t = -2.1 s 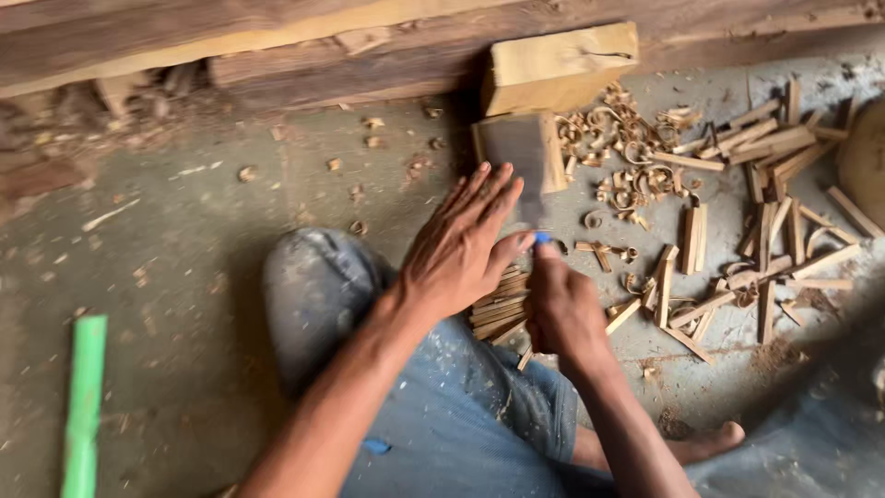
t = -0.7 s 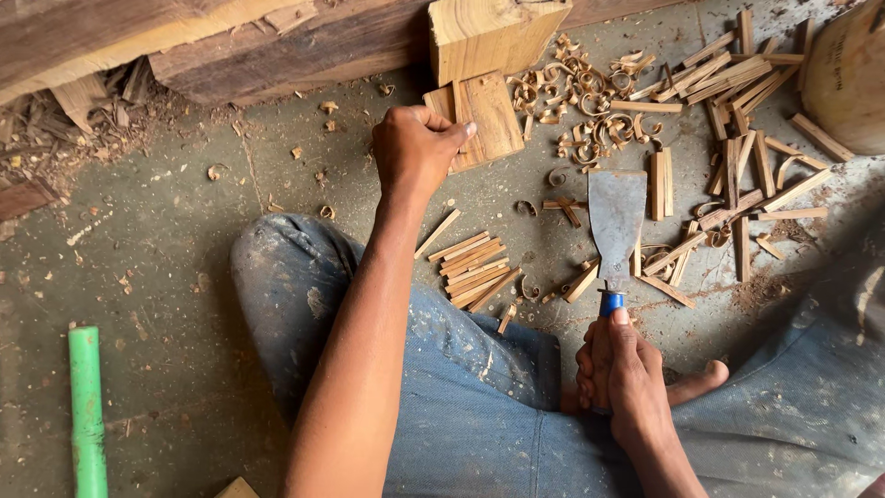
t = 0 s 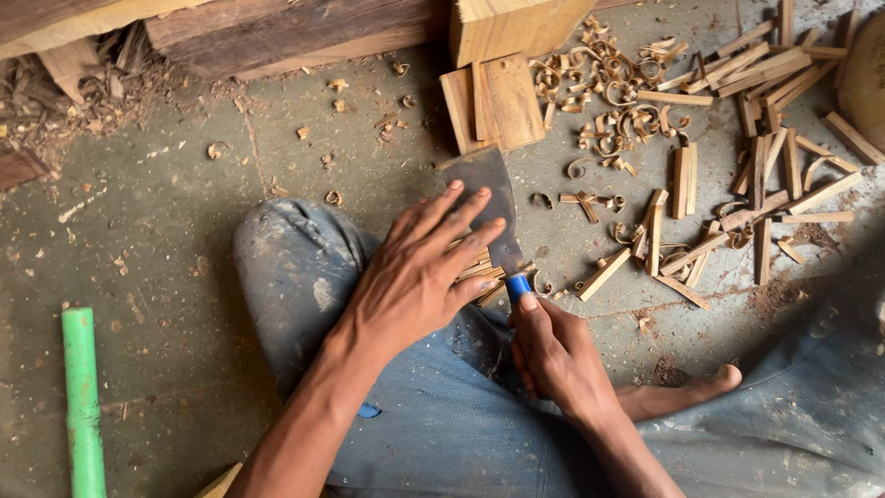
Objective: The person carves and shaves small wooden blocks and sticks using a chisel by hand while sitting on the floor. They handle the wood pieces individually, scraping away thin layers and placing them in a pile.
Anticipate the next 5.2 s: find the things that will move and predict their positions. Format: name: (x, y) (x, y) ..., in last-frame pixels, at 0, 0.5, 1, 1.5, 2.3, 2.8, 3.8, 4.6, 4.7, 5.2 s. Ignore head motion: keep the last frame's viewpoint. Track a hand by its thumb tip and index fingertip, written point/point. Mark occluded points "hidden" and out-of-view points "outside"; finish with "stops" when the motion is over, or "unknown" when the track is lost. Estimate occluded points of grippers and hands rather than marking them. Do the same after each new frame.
wide chisel with wooden handle and blue collar: (512, 267) (509, 255) (496, 186) (536, 281) (500, 176) (656, 295) (671, 283) (733, 306) stops
thin wooden stick: (478, 100) (478, 100) (478, 100) (478, 100) (477, 76) (476, 61) (625, 202) (608, 279) (605, 290) (602, 326)
left hand: (485, 282)/(498, 221) (501, 274)/(509, 222) (475, 193)/(493, 149) (530, 300)/(538, 244) (482, 190)/(494, 144) (512, 94)/(503, 70) (616, 189)/(625, 147) (597, 288)/(614, 290) (596, 283)/(609, 296) (601, 298)/(621, 283)
right hand: (527, 296)/(513, 336) (524, 284)/(513, 328) (506, 209)/(505, 265) (551, 312)/(539, 355) (508, 198)/(507, 258) (670, 318)/(620, 348) (681, 309)/(620, 327) (742, 335)/(676, 347) stops

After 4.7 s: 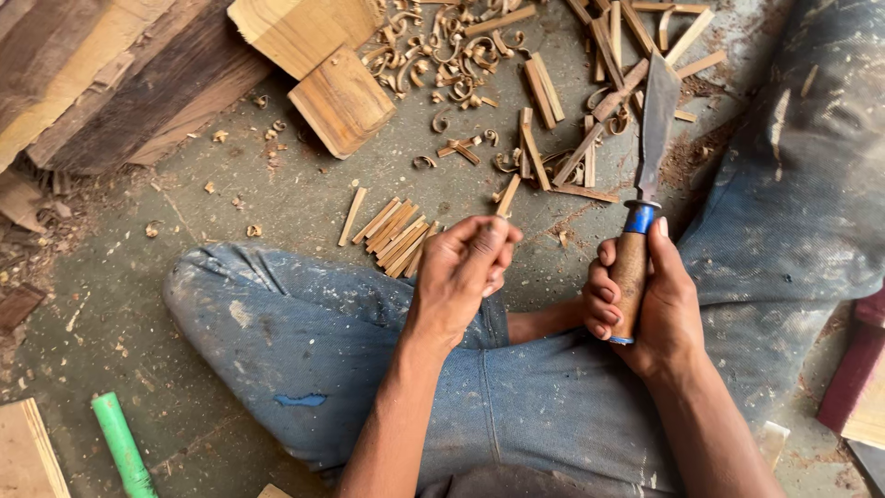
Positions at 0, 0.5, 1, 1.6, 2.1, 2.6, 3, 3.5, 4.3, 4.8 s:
wide chisel with wooden handle and blue collar: (644, 199) (643, 198) (651, 195) (656, 194) (658, 192) (652, 192) (656, 193) (655, 193) (676, 196) (653, 202)
thin wooden stick: (498, 230) (505, 263) (378, 196) (370, 205) (381, 215) stops
thin pale wooden stick: (351, 216) (351, 216) (352, 213) (352, 210) (371, 211) stops
left hand: (499, 227)/(522, 235) (506, 239)/(527, 219) (386, 206)/(390, 175) (358, 217)/(349, 202) (370, 219)/(378, 192) (459, 271)/(445, 248) (483, 270)/(477, 242) (510, 203)/(509, 191) (510, 130)/(508, 109) (478, 32)/(492, 22)
right hand: (666, 222)/(608, 261) (668, 220)/(609, 259) (676, 219)/(616, 259) (682, 213)/(625, 253) (684, 214)/(626, 253) (680, 214)/(621, 251) (682, 214)/(624, 252) (679, 215)/(622, 250) (691, 223)/(636, 254) (668, 230)/(619, 261)

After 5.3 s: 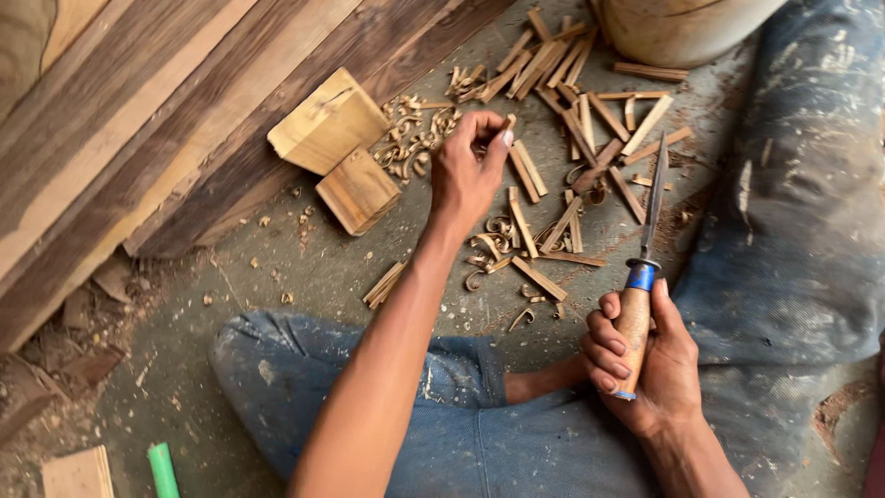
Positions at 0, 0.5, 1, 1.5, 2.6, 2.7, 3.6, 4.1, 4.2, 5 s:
wide chisel with wooden handle and blue collar: (644, 257) (644, 251) (644, 245) (644, 244) (643, 243) (643, 243) (617, 251) (448, 298) (441, 296) (433, 290)
thin wooden stick: (507, 123) (418, 164) (338, 201) (363, 206) (354, 200) (357, 202) (364, 178) (368, 179) stops
left hand: (498, 143)/(497, 134) (382, 216)/(361, 181) (357, 205)/(357, 187) (369, 201)/(371, 185) (374, 209)/(371, 187) (379, 210)/(375, 188) (365, 170)/(360, 172) (379, 180)/(370, 193) stops
right hand: (664, 280)/(615, 310) (669, 269)/(621, 304) (673, 264)/(623, 301) (675, 261)/(625, 300) (677, 259)/(625, 299) (679, 259)/(626, 299) (639, 278)/(600, 307) (451, 327)/(457, 338) (443, 322)/(454, 339) (434, 315)/(455, 337)

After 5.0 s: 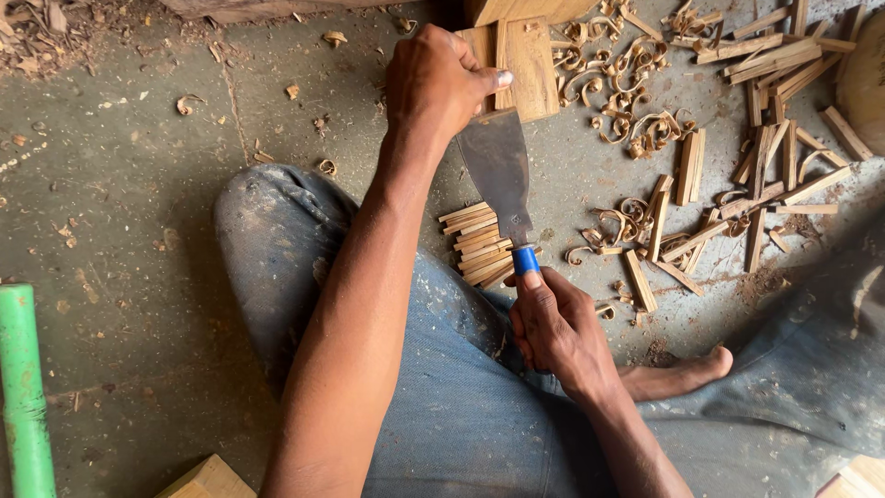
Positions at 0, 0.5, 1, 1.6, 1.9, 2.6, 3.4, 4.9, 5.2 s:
wide chisel with wooden handle and blue collar: (521, 241) (520, 243) (524, 243) (523, 239) (522, 238) (512, 227) (515, 224) (578, 233) (532, 251)
thin wooden stick: (501, 64) (501, 64) (502, 65) (502, 65) (518, 57) stops
left hand: (501, 73)/(477, 85) (503, 74)/(476, 86) (503, 74)/(477, 86) (499, 73)/(476, 85) (505, 117)/(482, 110) (525, 258)/(503, 174) (532, 250)/(513, 172) (602, 274)/(577, 193) (547, 292)/(520, 207)
right hand: (530, 274)/(511, 296) (530, 274)/(510, 293) (532, 276)/(511, 293) (533, 268)/(514, 301) (531, 264)/(516, 305) (518, 258)/(503, 293) (525, 249)/(505, 270) (585, 271)/(555, 308) (541, 282)/(517, 317)

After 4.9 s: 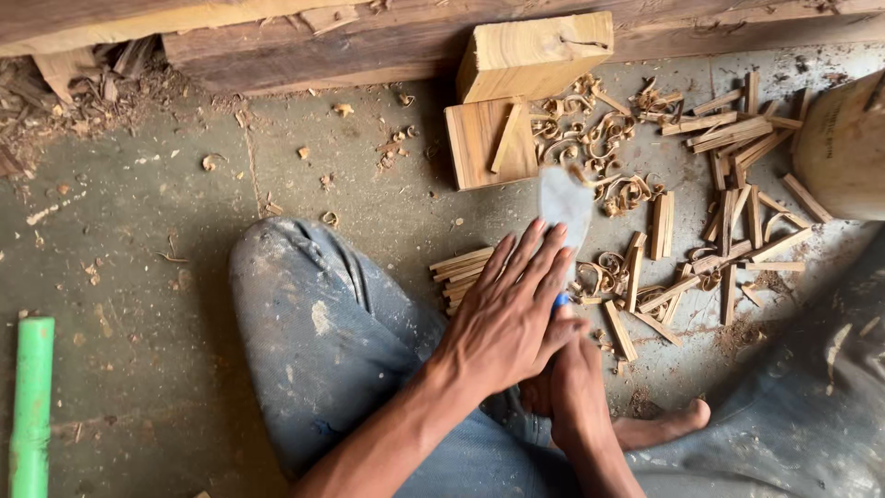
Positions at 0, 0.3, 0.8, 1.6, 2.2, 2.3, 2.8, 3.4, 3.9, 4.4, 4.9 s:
wide chisel with wooden handle and blue collar: (560, 282) (517, 299) (518, 297) (543, 310) (516, 288) (515, 290) (504, 211) (515, 284) (510, 243) (551, 239) (624, 320)
thin wooden stick: (506, 137) (506, 137) (506, 137) (489, 137) (492, 137) (492, 137) (492, 137) (492, 137) (491, 130) (489, 124) (488, 118)
left hand: (580, 322)/(557, 246) (529, 338)/(505, 257) (506, 191)/(486, 178) (469, 125)/(455, 151) (520, 344)/(496, 253) (525, 348)/(496, 255) (519, 252)/(491, 171) (533, 333)/(497, 243) (527, 281)/(495, 199) (514, 228)/(496, 175) (494, 131)/(481, 122)
right hand: (569, 318)/(541, 353) (526, 328)/(504, 361) (524, 322)/(515, 367) (553, 337)/(536, 376) (527, 313)/(516, 360) (527, 316)/(517, 361) (511, 238)/(496, 279) (528, 308)/(514, 351) (519, 270)/(506, 316) (564, 259)/(552, 312) (644, 341)/(597, 371)

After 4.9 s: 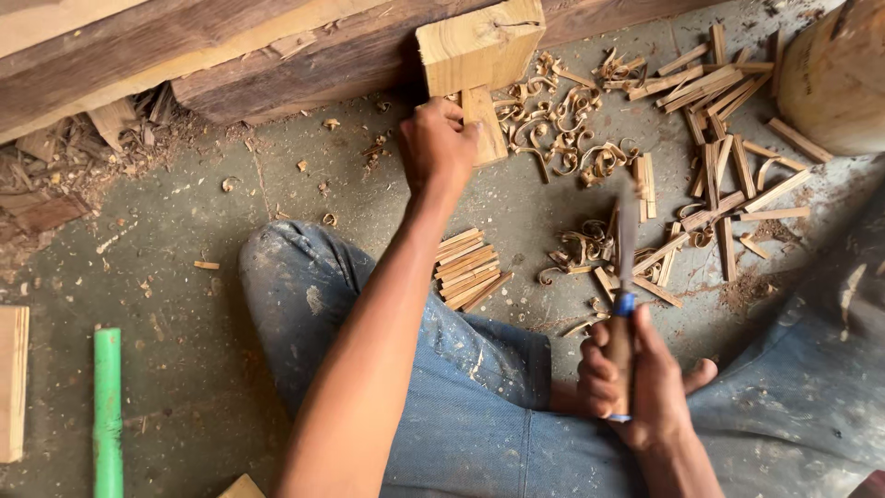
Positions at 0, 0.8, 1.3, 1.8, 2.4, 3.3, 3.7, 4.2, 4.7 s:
wide chisel with wooden handle and blue collar: (624, 286) (580, 291) (577, 293) (522, 273) (507, 263) (523, 236) (520, 286) (513, 265) (486, 202)
left hand: (476, 123)/(463, 117) (477, 134)/(463, 135) (464, 138)/(456, 140) (468, 134)/(451, 137) (504, 272)/(483, 215) (534, 256)/(502, 186) (534, 306)/(502, 243) (524, 280)/(494, 220) (496, 207)/(473, 152)
right hand: (646, 305)/(601, 340) (591, 315)/(566, 352) (584, 318)/(565, 352) (534, 293)/(523, 332) (520, 283)/(518, 328) (543, 261)/(537, 316) (536, 306)/(531, 357) (525, 293)/(525, 329) (499, 215)/(502, 274)

